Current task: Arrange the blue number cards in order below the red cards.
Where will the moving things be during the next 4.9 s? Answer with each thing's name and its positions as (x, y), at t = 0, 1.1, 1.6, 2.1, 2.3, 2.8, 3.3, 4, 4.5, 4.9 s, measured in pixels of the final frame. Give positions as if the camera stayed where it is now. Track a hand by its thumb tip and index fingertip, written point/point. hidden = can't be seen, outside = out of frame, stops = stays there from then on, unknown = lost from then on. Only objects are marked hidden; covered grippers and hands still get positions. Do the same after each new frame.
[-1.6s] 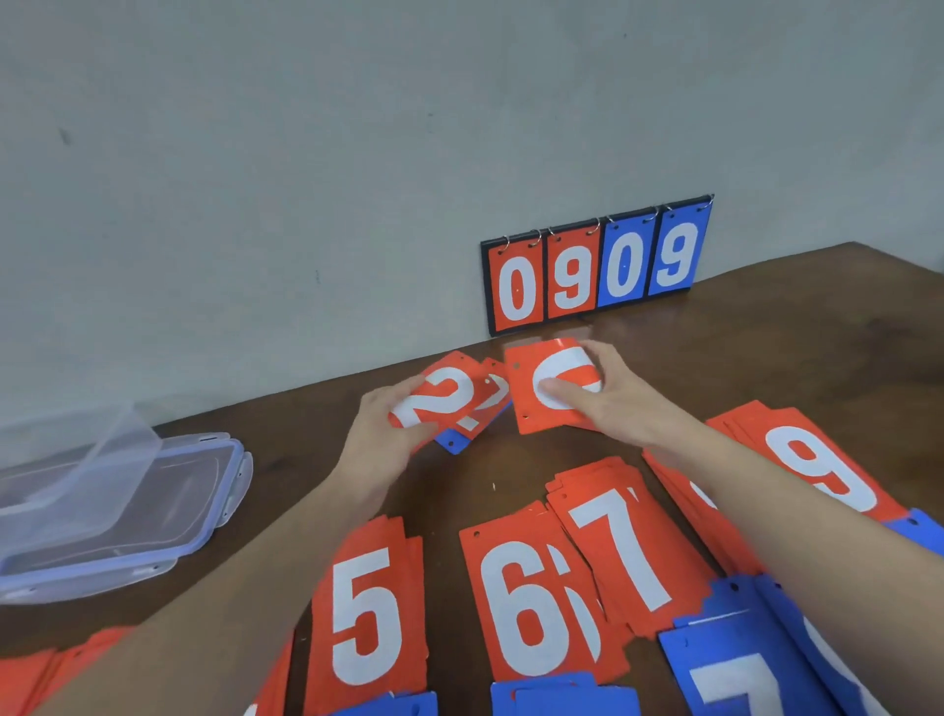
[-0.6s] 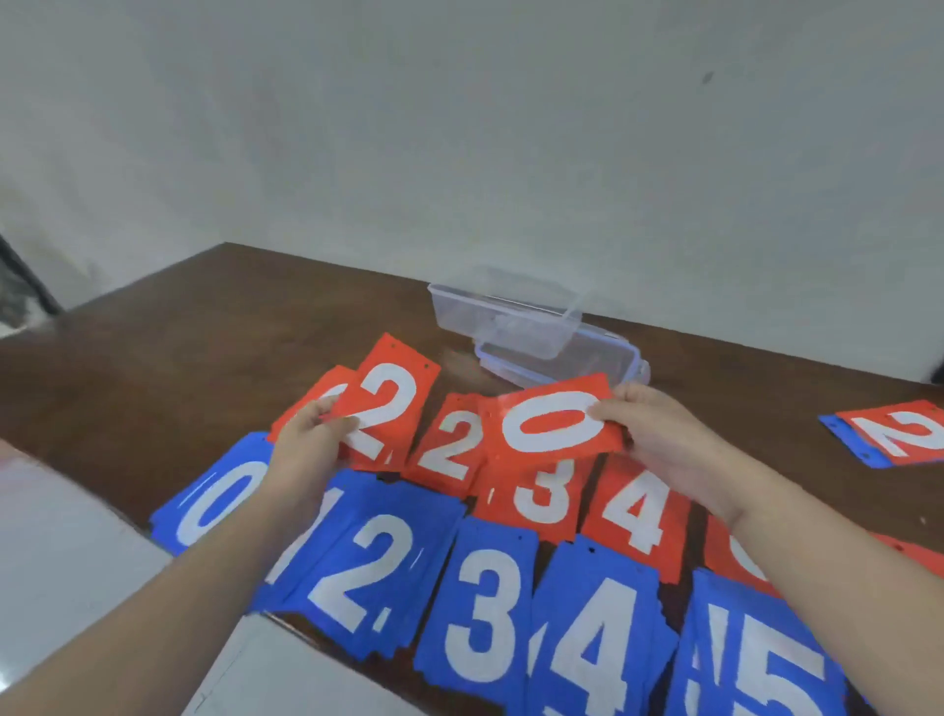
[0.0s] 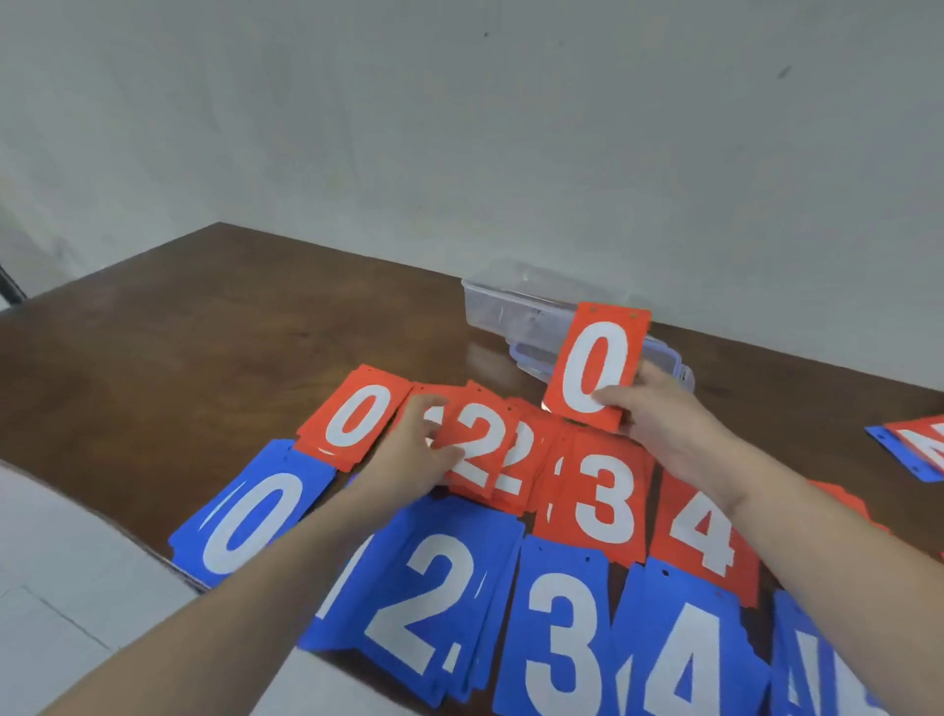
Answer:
red number 2 card: (476, 437) (497, 453) stops
red number 0 card: (596, 366) (355, 411) stops
red number 2 card: (923, 440) (923, 440) (923, 440) (923, 440) (932, 444) (888, 440) (843, 376) (645, 435) (431, 434) (348, 438)
red number 1 card: outside outside outside outside outside outside outside (751, 465) (563, 447) (435, 422)
left hand: (461, 447)/(448, 402) (293, 421)/(288, 394) (592, 407)/(597, 381) (939, 457)/(935, 443) outside outside/(902, 411) (883, 391)/(872, 380) (647, 463)/(649, 421) (417, 462)/(415, 402) (332, 455)/(331, 421)
right hand: (590, 395)/(590, 375) (382, 398)/(403, 418) (714, 399)/(724, 428) outside outside outside outside (813, 491)/(845, 405) (595, 446)/(605, 407) (453, 396)/(460, 381)

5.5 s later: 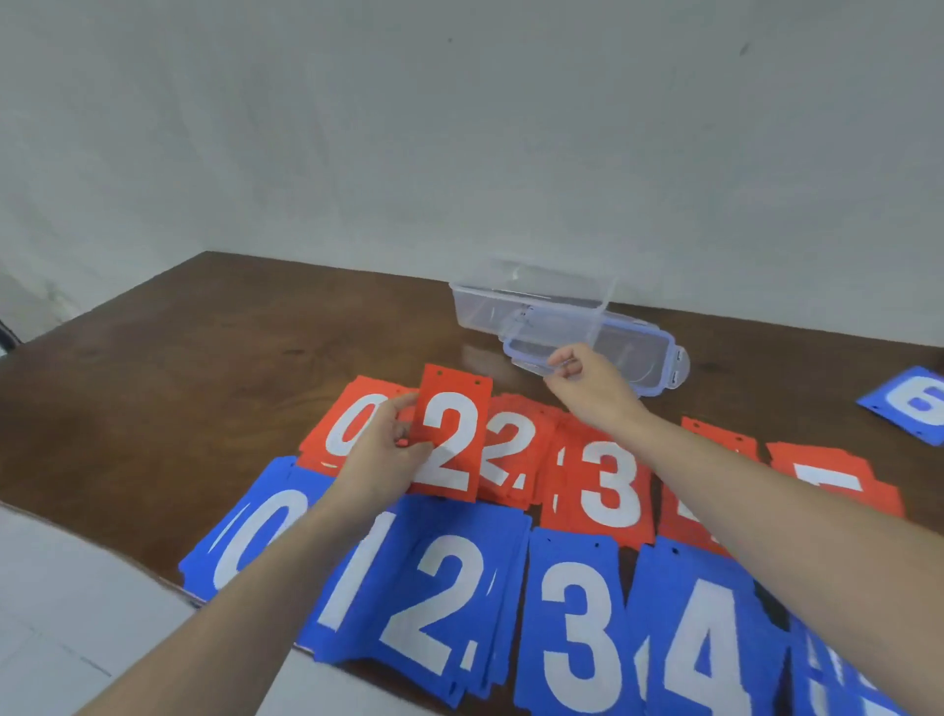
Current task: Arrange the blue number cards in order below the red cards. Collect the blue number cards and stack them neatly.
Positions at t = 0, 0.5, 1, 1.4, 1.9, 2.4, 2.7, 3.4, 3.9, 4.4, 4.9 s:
red number 2 card: (448, 433) (500, 440) stops
blue number 9 card: (912, 402) (912, 402) (912, 402) (926, 401) outside outside outside outside outside hidden hidden
left hand: (425, 445)/(423, 401) (563, 409)/(566, 373) (839, 420)/(856, 399) (872, 420)/(873, 396) outside/(921, 401) outside outside outside outside (565, 561)/(571, 545) (153, 636)/(145, 640)
right hand: (552, 376)/(549, 366) (778, 411)/(770, 402) outside (918, 421)/(942, 380) (926, 427)/outside outside outside outside outside (762, 531)/(741, 505) (305, 562)/(289, 534)

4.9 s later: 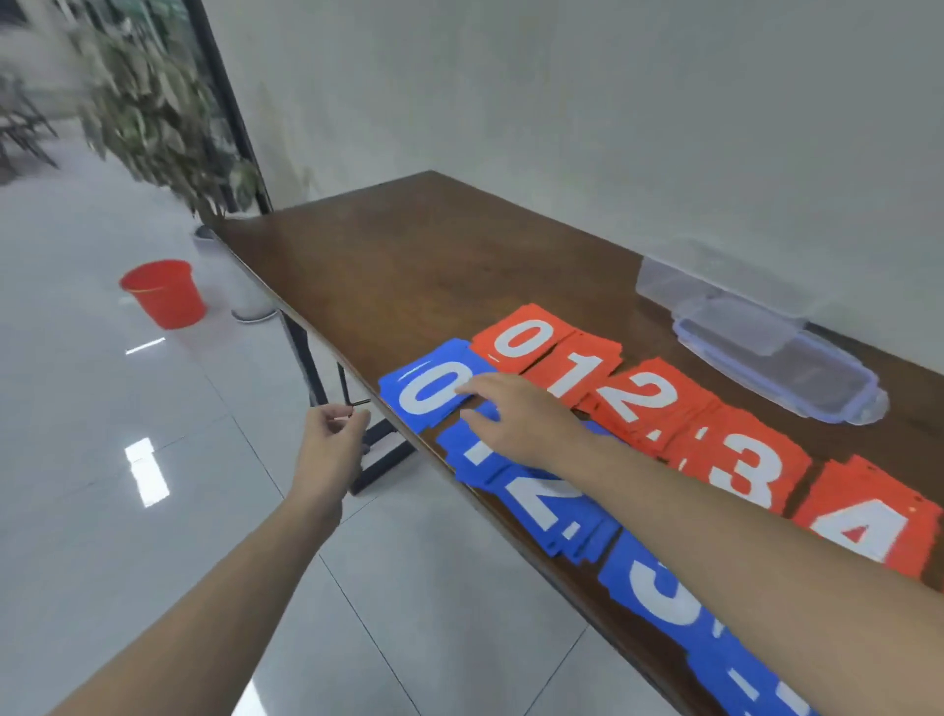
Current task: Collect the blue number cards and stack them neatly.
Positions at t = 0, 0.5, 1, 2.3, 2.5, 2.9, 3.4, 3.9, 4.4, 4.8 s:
stack of blue number cards: (434, 385) (395, 414) (390, 436) (452, 518) (475, 538) (483, 538) (524, 580) (524, 545) (582, 632) (634, 704)
left hand: (363, 409)/(355, 412) (382, 418)/(385, 405) (385, 456)/(383, 444) (452, 556)/(440, 528) (474, 573)/(468, 542) (485, 591)/(474, 546) (532, 635)/(513, 586) (512, 608)/(511, 557) (589, 714)/(568, 643) outside
right hand: (468, 408)/(459, 387) (412, 431)/(399, 415) (503, 447)/(490, 428) (540, 536)/(530, 496) (543, 552)/(548, 495) (680, 529)/(655, 505) (624, 615)/(617, 566) (786, 617)/(751, 568) (741, 696)/(723, 628) outside/(876, 679)

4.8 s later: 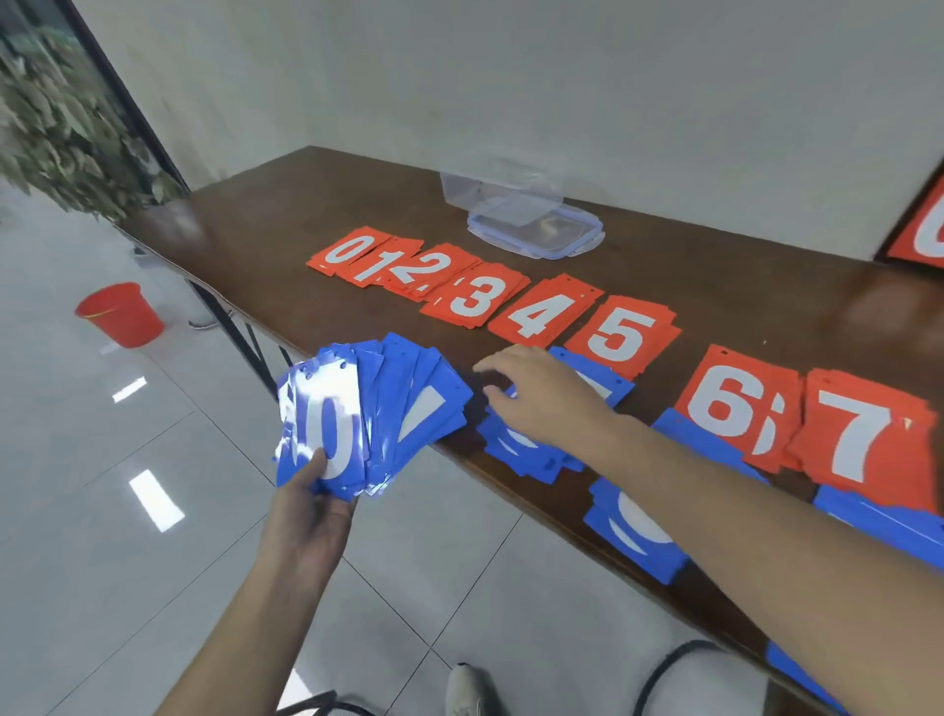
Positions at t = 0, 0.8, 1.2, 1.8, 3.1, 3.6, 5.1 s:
stack of blue number cards: (357, 416) (428, 446) (438, 448) (500, 499) (684, 611) (707, 626) outside
left hand: (330, 446)/(330, 420) (399, 473)/(397, 445) (407, 470)/(416, 447) (463, 525)/(472, 494) (649, 650)/(650, 609) (666, 692)/(662, 638) outside
right hand: (488, 385)/(476, 363) (542, 435)/(529, 397) (613, 431)/(589, 395) (622, 532)/(625, 494) (778, 660)/(808, 588) outside outside

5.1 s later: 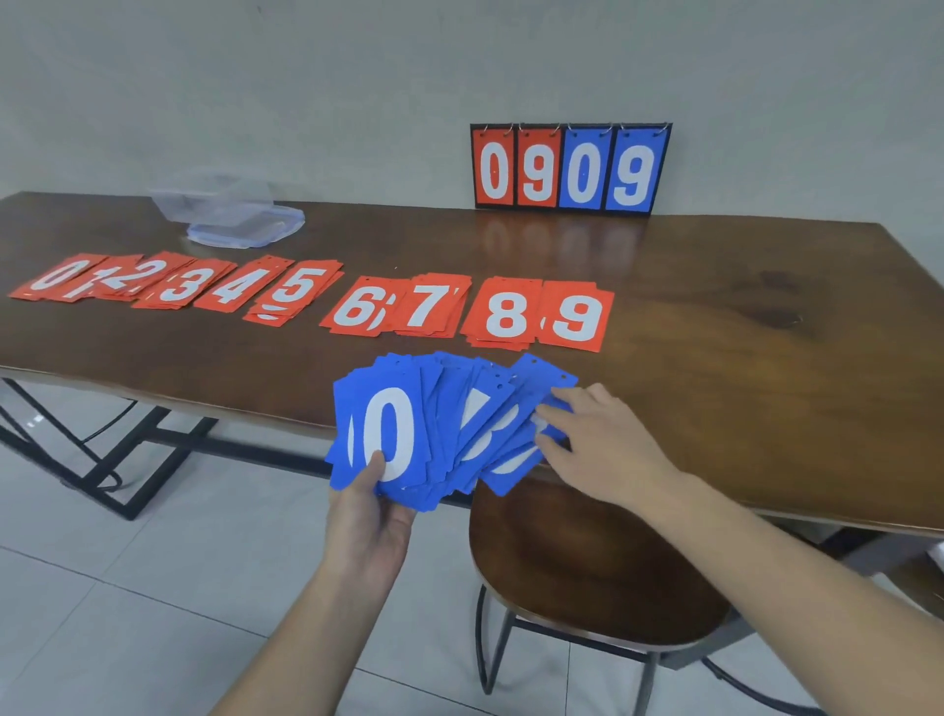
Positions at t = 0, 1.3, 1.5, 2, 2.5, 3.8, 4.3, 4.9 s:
stack of blue number cards: (431, 425) (485, 347) (489, 360) (493, 361) (498, 374) (508, 382) (502, 388) (422, 359)
left hand: (386, 450)/(388, 423) (435, 365)/(418, 334) (437, 377)/(429, 355) (453, 377)/(431, 326) (472, 394)/(451, 336) (453, 338)/(449, 343) (459, 344)/(468, 350) (422, 340)/(415, 327)
right hand: (536, 427)/(532, 389) (566, 305)/(551, 318) (569, 326)/(558, 346) (565, 307)/(553, 337) (562, 310)/(554, 319) (551, 328)/(554, 338) (541, 335)/(529, 345) (495, 278)/(497, 319)

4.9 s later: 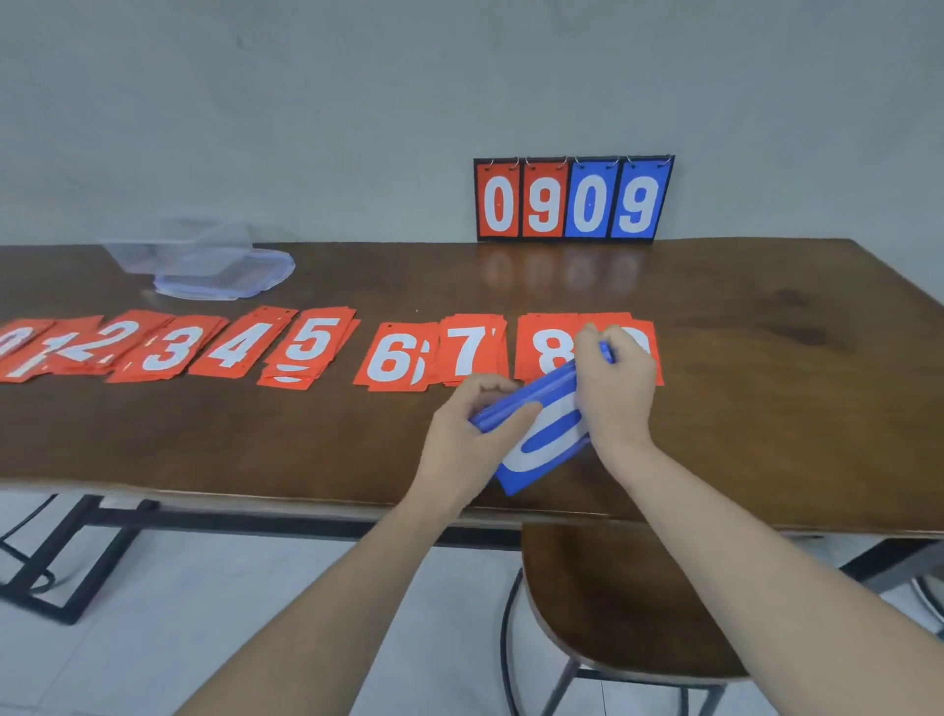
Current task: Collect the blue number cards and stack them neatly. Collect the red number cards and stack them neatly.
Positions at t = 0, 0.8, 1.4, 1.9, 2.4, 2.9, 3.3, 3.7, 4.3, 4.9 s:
red number 1 card: (46, 350) (46, 350) (46, 350) (46, 350) (46, 350) (46, 350) (46, 350) (30, 365) outside outside
stack of blue number cards: (543, 425) (318, 330) (358, 274) (336, 266) hidden hidden hidden hidden hidden hidden
left hand: (536, 403)/(515, 387) (313, 328)/(317, 331) (265, 284)/(269, 288) (148, 316)/(153, 312) outside outside outside outside outside outside
right hand: (587, 325)/(596, 369) (346, 321)/(345, 320) (377, 277)/(384, 281) (247, 278)/(238, 275) outside outside outside outside outside (46, 343)/(54, 323)

